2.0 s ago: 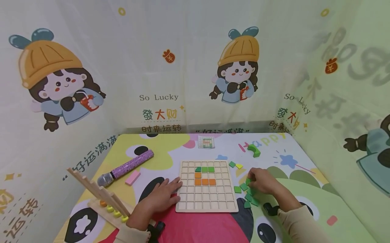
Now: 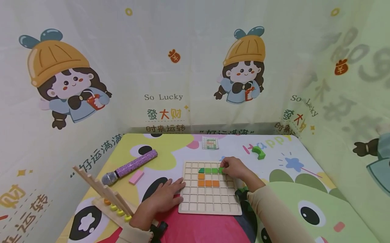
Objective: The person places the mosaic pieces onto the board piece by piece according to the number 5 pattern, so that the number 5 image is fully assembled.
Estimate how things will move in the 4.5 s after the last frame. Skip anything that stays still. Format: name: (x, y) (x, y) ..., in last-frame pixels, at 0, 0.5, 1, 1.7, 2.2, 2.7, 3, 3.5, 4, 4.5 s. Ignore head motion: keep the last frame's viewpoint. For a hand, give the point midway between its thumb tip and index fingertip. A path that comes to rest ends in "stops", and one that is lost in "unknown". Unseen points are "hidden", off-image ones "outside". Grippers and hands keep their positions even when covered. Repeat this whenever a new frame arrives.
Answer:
yellow rounded tile: (243, 168) (243, 168) (243, 168) (242, 168) (243, 169) (241, 171) (233, 171) (222, 181) (222, 184) (221, 184)
right hand: (223, 171) (222, 171) (244, 171) (244, 170) (246, 173) (243, 175) (234, 175) (223, 182) (223, 185) (223, 186)

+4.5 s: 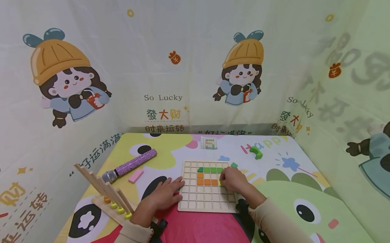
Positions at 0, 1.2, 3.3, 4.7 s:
teal square tile: (234, 165) (234, 165) (221, 190) (222, 189)
right hand: (222, 184) (236, 169) (223, 191) (246, 191)

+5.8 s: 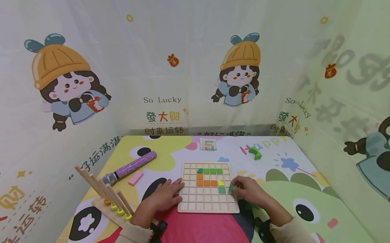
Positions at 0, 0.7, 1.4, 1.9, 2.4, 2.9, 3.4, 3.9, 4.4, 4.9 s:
teal square tile: (232, 188) (223, 194) stops
teal rounded tile: hidden hidden hidden (247, 197) (247, 196) (245, 196) (242, 196) (230, 200) (223, 205) (223, 206)
right hand: (232, 191) (225, 197) (224, 199) (244, 188) (245, 201) (246, 201) (243, 199) (232, 202) (225, 207) (225, 207)

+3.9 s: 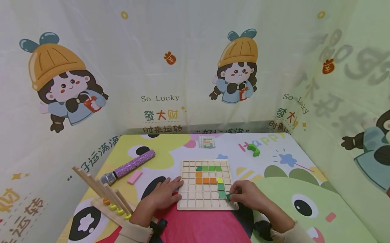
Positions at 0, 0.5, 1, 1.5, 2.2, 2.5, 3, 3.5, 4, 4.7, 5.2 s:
teal rounded tile: (229, 197) (222, 202) stops
teal square tile: hidden hidden hidden hidden (250, 192) (250, 192) (248, 191) (225, 198) (214, 201) stops
right hand: (230, 200) (224, 205) (224, 204) (226, 202) (251, 194) (251, 196) (249, 194) (226, 200) (214, 203) (213, 205) (231, 200)

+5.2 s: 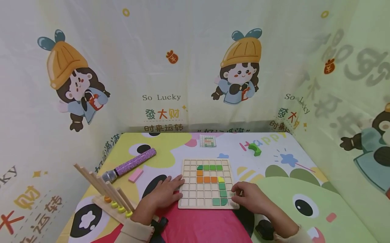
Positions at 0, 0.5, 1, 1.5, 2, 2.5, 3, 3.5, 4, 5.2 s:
teal square tile: (256, 200) (256, 200) (256, 200) (253, 196) (227, 196) (209, 202) stops
right hand: (232, 199) (250, 200) (256, 203) (255, 198) (229, 199) (211, 204) (208, 204) (209, 205) (225, 202) (250, 206)

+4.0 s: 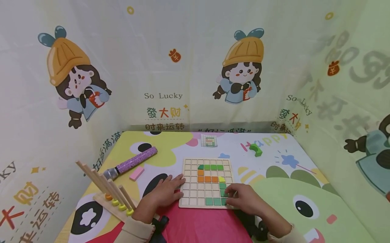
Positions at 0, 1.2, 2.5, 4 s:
dark green rounded tile: hidden (249, 202) (206, 193) (202, 201)
right hand: (226, 201) (251, 206) (206, 194) (209, 194)

